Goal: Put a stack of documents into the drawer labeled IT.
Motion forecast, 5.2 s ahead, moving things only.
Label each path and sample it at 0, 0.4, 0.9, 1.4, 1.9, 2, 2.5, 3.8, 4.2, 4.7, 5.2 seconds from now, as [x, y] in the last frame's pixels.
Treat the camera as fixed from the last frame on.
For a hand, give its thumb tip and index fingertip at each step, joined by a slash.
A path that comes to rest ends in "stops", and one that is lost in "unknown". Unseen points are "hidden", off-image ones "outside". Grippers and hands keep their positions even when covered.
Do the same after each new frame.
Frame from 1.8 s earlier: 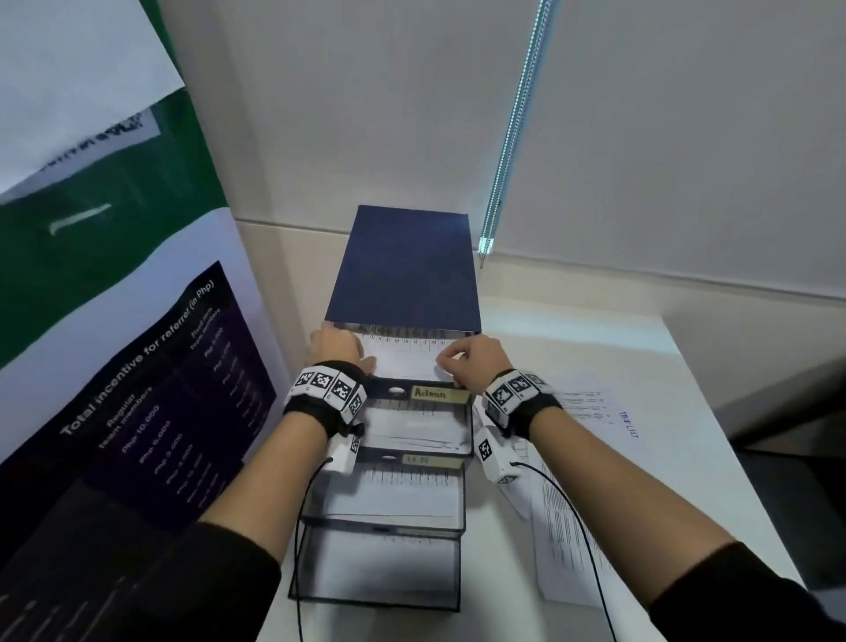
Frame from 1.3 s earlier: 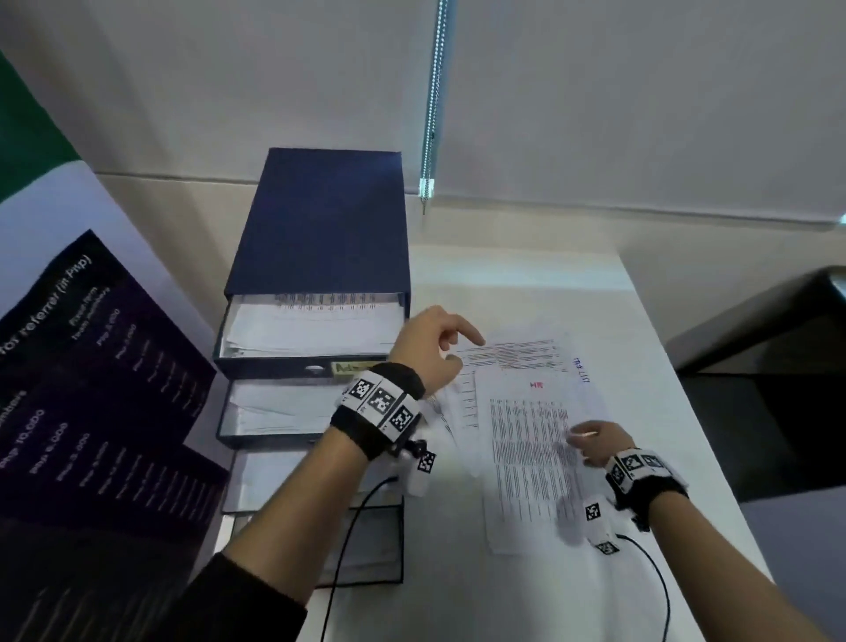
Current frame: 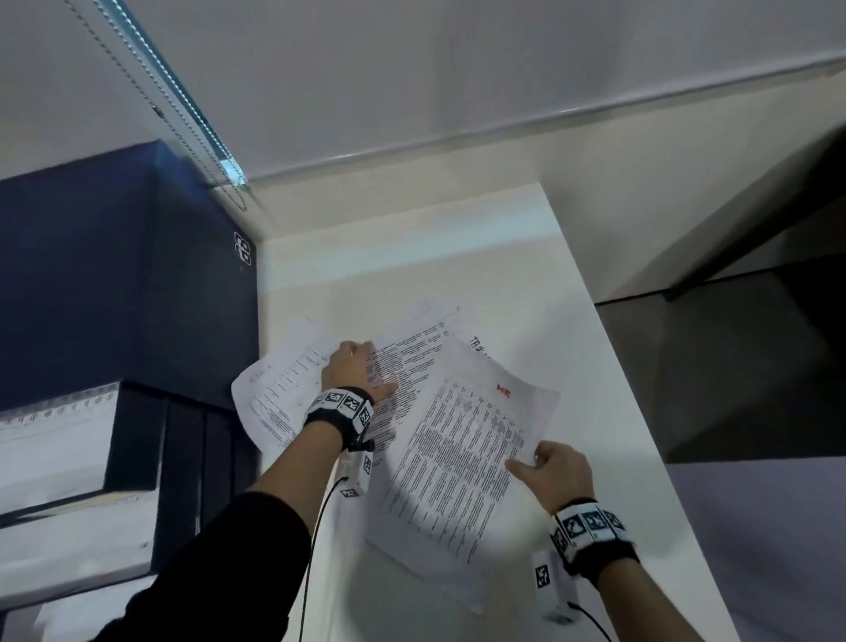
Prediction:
stack of Task List sheets: [412, 360] [414, 388] [408, 428] [423, 427] [429, 398] [442, 393] [446, 412] [355, 464] [309, 377] [166, 619] outside
documents marked HR in red: [456, 463] [458, 465] [462, 502] [509, 520] [492, 512] [487, 510] [497, 491] [458, 512] [416, 561] stops
left hand: [397, 388]/[370, 350] [400, 425]/[374, 421] [411, 505]/[409, 509] [391, 468]/[363, 441] [401, 437]/[385, 415] [402, 427]/[381, 406] [422, 420]/[412, 438] [303, 495]/[293, 475] [55, 531]/[85, 509] outside outside
right hand: [507, 459]/[532, 474] [507, 447]/[540, 466] [492, 475]/[513, 477] [569, 513]/[577, 501] [542, 489]/[553, 483] [533, 485]/[542, 483] [543, 476]/[550, 474] [490, 500]/[551, 444] [269, 529]/[313, 511] outside outside

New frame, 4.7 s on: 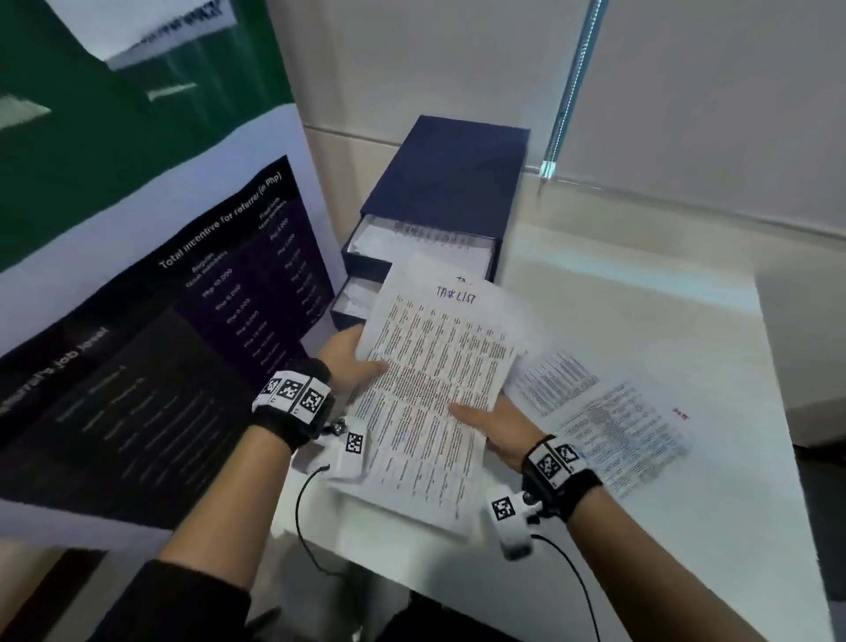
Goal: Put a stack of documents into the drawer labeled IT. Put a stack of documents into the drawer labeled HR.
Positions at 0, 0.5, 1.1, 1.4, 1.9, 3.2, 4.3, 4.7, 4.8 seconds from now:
stack of Task List sheets: [426, 390] [356, 459] [355, 427] [374, 391] [389, 362] [413, 378] stops
documents marked HR in red: [621, 439] [621, 439] [621, 439] [621, 439] [621, 439] [629, 428] [612, 210] [417, 160] [386, 221]
left hand: [389, 365]/[380, 341] [311, 435]/[295, 447] [300, 419]/[280, 432] [310, 420]/[307, 417] [336, 352]/[326, 347] [571, 406]/[553, 386] [534, 252]/[529, 235] [354, 157]/[357, 147] [339, 207]/[335, 200]
right hand: [448, 408]/[459, 381] [399, 479]/[391, 472] [405, 448]/[399, 449] [419, 396]/[416, 405] [422, 383]/[438, 384] [662, 444]/[713, 452] [684, 216]/[676, 259] [467, 199]/[473, 182] [422, 259]/[426, 245]

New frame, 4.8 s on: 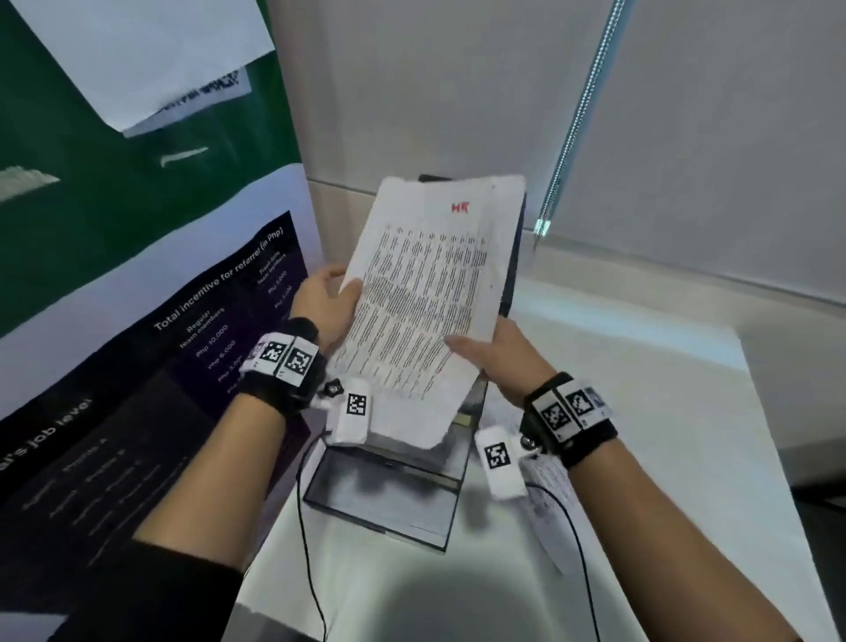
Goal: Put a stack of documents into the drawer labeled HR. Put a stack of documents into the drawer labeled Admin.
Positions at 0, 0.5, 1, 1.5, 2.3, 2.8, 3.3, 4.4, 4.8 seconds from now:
documents marked HR in red: [420, 304] [359, 424] [368, 422] [380, 427] [414, 384] [424, 375] [404, 368] stops
printed documents marked Admin: [553, 510] [553, 510] [553, 510] [553, 510] [553, 510] [553, 510] [546, 457] [634, 388] [543, 335]
left hand: [360, 278]/[353, 269] [310, 384]/[318, 372] [316, 399]/[320, 397] [318, 414]/[331, 397] [374, 370]/[376, 361] [397, 374]/[386, 357] [505, 358]/[502, 367] [583, 402]/[566, 406] [473, 323]/[466, 290]
right hand: [448, 335]/[449, 319] [384, 463]/[372, 446] [396, 452]/[390, 450] [441, 432]/[417, 455] [454, 410]/[477, 386] [444, 384]/[456, 397] [577, 466]/[602, 447] [645, 446]/[634, 442] [582, 365]/[597, 344]

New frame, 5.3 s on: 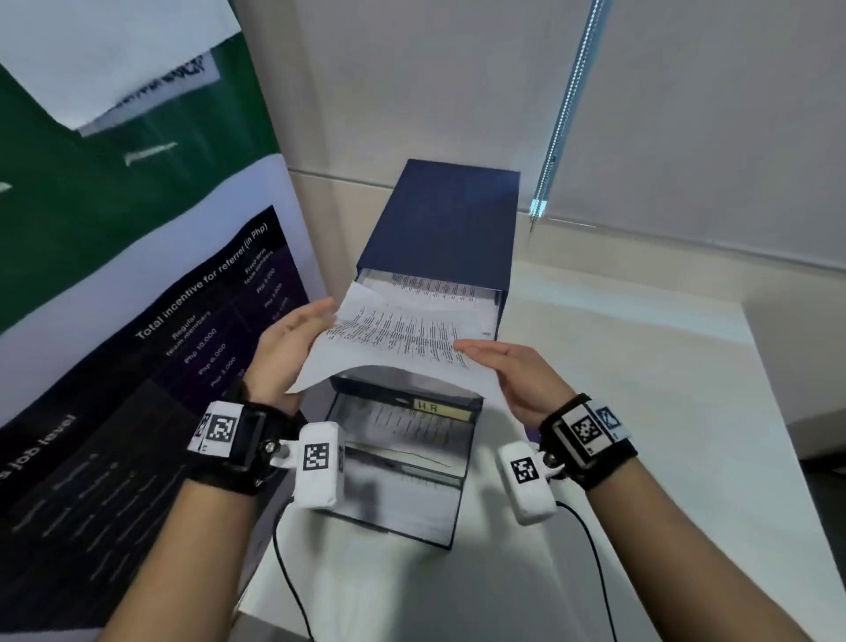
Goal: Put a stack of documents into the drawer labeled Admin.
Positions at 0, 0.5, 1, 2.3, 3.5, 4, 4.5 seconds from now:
printed documents marked Admin: [403, 342] [400, 312] [412, 290] [402, 285] [402, 285] hidden hidden
blue drawer labeled Admin: [426, 302] [426, 302] [426, 302] [398, 328] [410, 288] [426, 282] [431, 281]
blue drawer labeled HR: [403, 396] [403, 396] [403, 396] [376, 384] [410, 311] [425, 298] [428, 297]
blue drawer labeled Task List: [400, 450] [400, 450] [400, 450] [400, 450] [403, 377] [417, 344] [430, 311]
blue drawer labeled IT: [393, 508] [393, 508] [393, 508] [384, 503] [405, 406] [417, 365] [430, 323]
left hand: [335, 319]/[336, 300] [354, 318]/[350, 304] [369, 298]/[369, 295] [327, 440]/[308, 474] [358, 346]/[355, 380] unknown
right hand: [470, 357]/[456, 350] [445, 357]/[437, 353] [447, 325]/[449, 318] [422, 412]/[408, 354] [447, 319]/[437, 259] [454, 302]/[437, 257] [452, 301]/[445, 252]

